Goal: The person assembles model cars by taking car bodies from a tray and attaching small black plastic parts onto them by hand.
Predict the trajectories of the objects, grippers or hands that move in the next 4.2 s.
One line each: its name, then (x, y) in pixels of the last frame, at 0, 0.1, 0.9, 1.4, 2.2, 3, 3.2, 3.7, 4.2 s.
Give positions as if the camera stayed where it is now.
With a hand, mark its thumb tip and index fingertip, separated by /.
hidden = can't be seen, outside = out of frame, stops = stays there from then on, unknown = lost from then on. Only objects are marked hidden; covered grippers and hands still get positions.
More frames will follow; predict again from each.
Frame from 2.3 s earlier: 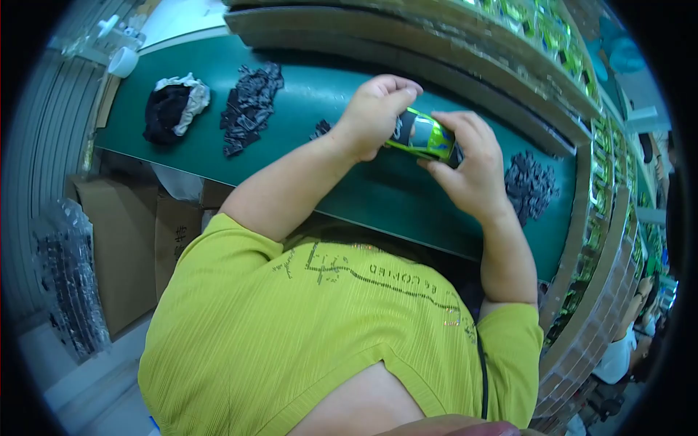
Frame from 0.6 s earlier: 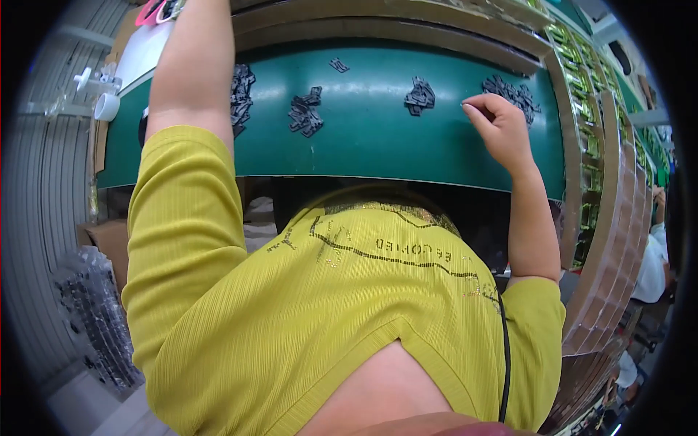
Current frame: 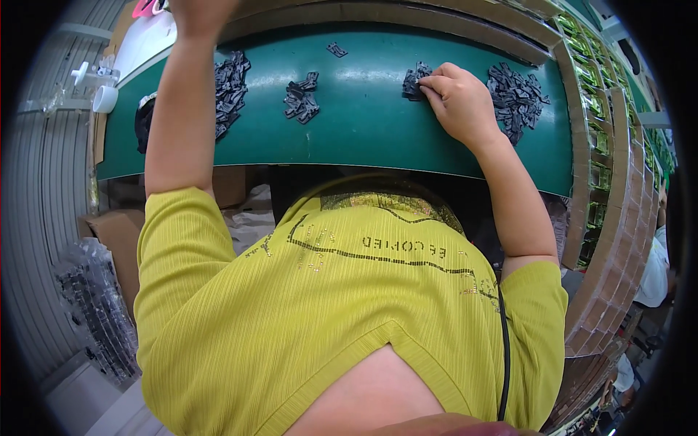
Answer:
green model car body: hidden hidden (389, 115) (381, 141) (397, 140) stops
small black plastic part: hidden hidden (406, 87) (419, 110) (396, 127) (394, 123) (393, 123) hidden hidden
left hand: outside outside (372, 104)/(372, 90) (374, 144)/(363, 98) (382, 126)/(389, 111) (381, 127)/(385, 117) (384, 128)/(386, 118) (388, 123)/(385, 113) (386, 123)/(384, 115)
right hand: (426, 92)/(424, 83) (429, 92)/(427, 82) (427, 99)/(419, 87) (427, 120)/(429, 114) (414, 129)/(408, 119) (411, 126)/(411, 122) (408, 128)/(408, 122) (414, 119)/(415, 114) (415, 124)/(419, 120)

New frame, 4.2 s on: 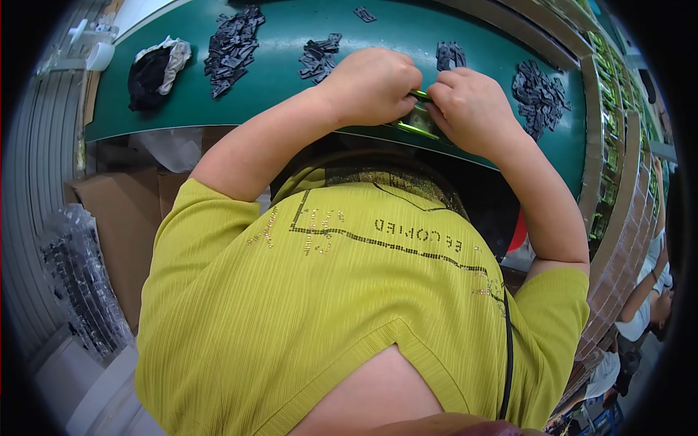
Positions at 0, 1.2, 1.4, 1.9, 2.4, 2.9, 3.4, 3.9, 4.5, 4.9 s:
green model car body: (418, 113) (418, 108) (421, 109) (412, 110) (406, 112) (411, 113) (417, 115) (420, 100) (438, 93) (457, 80)
small black plastic part: hidden (339, 43) (347, 43) (413, 114) (408, 119) hidden hidden hidden hidden hidden
left hand: (408, 99)/(405, 90) (408, 128)/(409, 84) (406, 128)/(409, 85) (396, 120)/(411, 84) (397, 125)/(411, 90) (402, 131)/(402, 125) (402, 132)/(403, 131) (406, 118)/(411, 109) (434, 57)/(447, 43) (445, 19)/(463, 30)
right hand: (438, 105)/(442, 102) (358, 45)/(353, 33) (367, 49)/(366, 38) (429, 117)/(429, 111) (435, 125)/(425, 119) (432, 131)/(429, 127) (426, 137)/(431, 134) (442, 124)/(436, 119) (457, 88)/(455, 72) (470, 49)/(468, 41)

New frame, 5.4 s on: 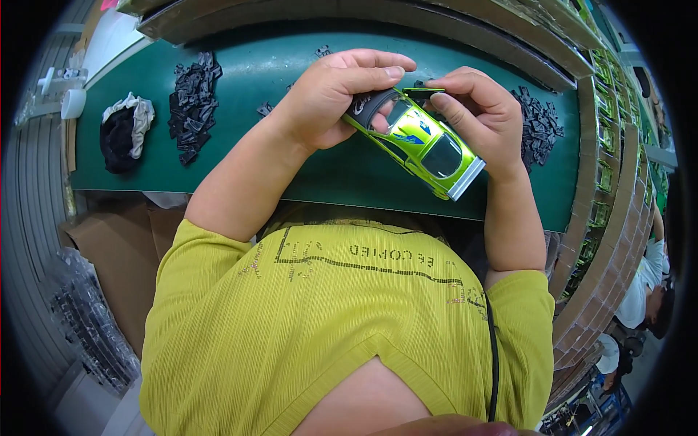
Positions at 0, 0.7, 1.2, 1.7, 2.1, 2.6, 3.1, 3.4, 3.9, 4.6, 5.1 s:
green model car body: (416, 138) (422, 157) (399, 68) (397, 71) (393, 69) (399, 58) (429, 80) (405, 54) (410, 67) (400, 81) hidden
left hand: (395, 65)/(415, 66) (412, 87)/(423, 83) (363, 34)/(364, 34) (362, 29)/(359, 29) (358, 24)/(353, 22) (343, 18)/(343, 18) (366, 31)/(372, 29) (339, 23)/(351, 23) (368, 29)/(370, 32) (357, 29)/(360, 25) (219, 14)/(226, 10)
right hand: (434, 101)/(431, 90) (423, 118)/(428, 108) (437, 107)/(437, 96) (410, 111)/(404, 96) (396, 125)/(393, 96) (409, 105)/(396, 97) (415, 104)/(400, 124) (397, 127)/(403, 110) (410, 117)/(420, 89) (418, 105)/(440, 47) outside

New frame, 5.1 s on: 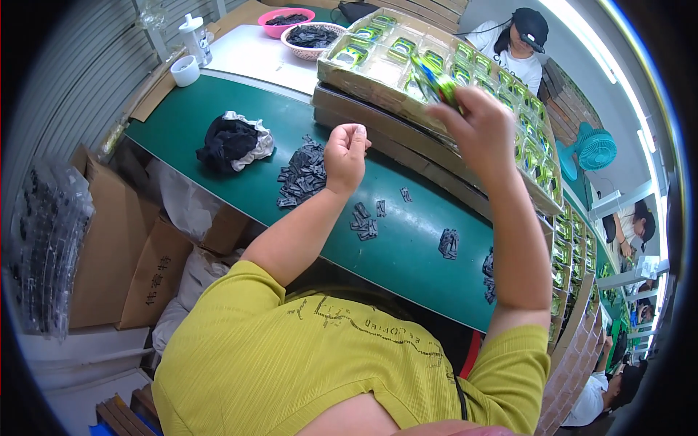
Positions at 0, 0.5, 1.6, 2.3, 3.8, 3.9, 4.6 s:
green model car body: (438, 85) (376, 63) hidden hidden hidden hidden hidden
green model car body: (350, 56) (350, 56) hidden (419, 261) (412, 271) stops
small black plastic part: hidden hidden hidden (453, 256) (416, 262) stops
left hand: (364, 128)/(364, 126) (375, 136)/(370, 137) (346, 26)/(335, 17) (395, 271)/(405, 265) (399, 259)/(405, 249) (398, 261)/(403, 252) (401, 264)/(401, 256)
right hand: (425, 108)/(445, 104) (374, 71)/(387, 73) (473, 249)/(473, 246) (457, 261)/(459, 258) (425, 269)/(427, 266) (422, 269)/(425, 267) (419, 267)/(421, 266)

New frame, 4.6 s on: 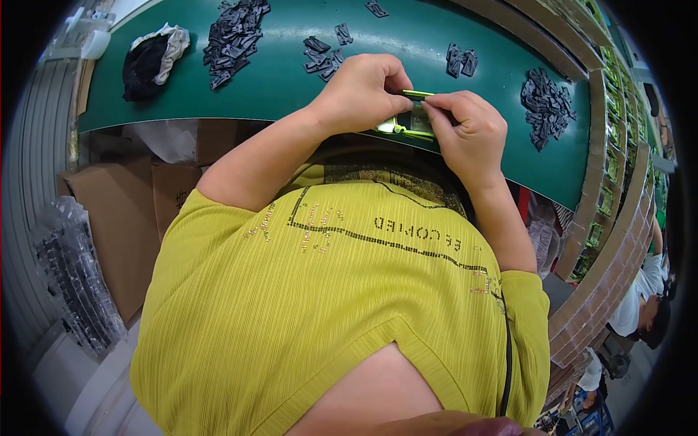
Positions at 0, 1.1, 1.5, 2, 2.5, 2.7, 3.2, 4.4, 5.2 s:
green model car body: (412, 114) (415, 104) (425, 109) (421, 110) (417, 107) (414, 106) (412, 105) (416, 100) (441, 84)
small black plastic part: (344, 34) (344, 34) (344, 34) (344, 31) (408, 112) (406, 113) (403, 113) hidden hidden
left hand: (405, 104)/(402, 92) (413, 120)/(413, 76) (411, 130)/(414, 81) (409, 130)/(415, 84) (402, 120)/(419, 81) (399, 116)/(420, 80) (398, 115)/(418, 78) (402, 117)/(404, 108) (432, 76)/(439, 65)
right hand: (430, 104)/(433, 102) (432, 92)/(443, 87) (373, 15)/(381, 8) (354, 35)/(353, 22) (430, 113)/(428, 105) (429, 115)/(425, 108) (429, 119)/(424, 113) (425, 123)/(418, 101) (455, 95)/(449, 46)

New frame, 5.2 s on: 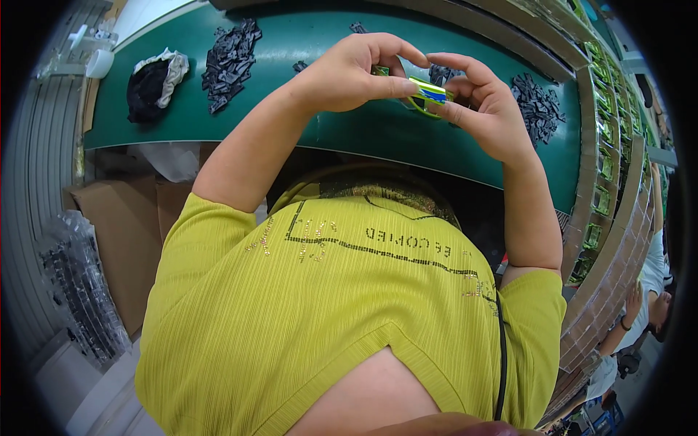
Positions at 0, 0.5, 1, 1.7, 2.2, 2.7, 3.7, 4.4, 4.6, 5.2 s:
green model car body: (423, 98) (433, 103) (428, 107) (431, 120) (426, 106) (420, 108) (419, 110) (426, 119) (432, 115) (418, 49)
left hand: (413, 92)/(421, 80) (431, 57)/(438, 61) (417, 48)/(428, 55) (426, 61)/(429, 65) (413, 36)/(424, 41) (411, 42)/(422, 42) (410, 46)/(424, 46) (424, 62)/(427, 57) (424, 56)/(427, 51) (384, 14)/(378, 13)
right hand: (438, 108)/(429, 60) (444, 72)/(444, 63) (444, 76)/(443, 66) (434, 88)/(434, 78) (446, 77)/(443, 64) (443, 81)/(444, 72) (446, 83)/(445, 73) (432, 86)/(432, 78) (434, 83)/(434, 75) (419, 88)/(417, 72)

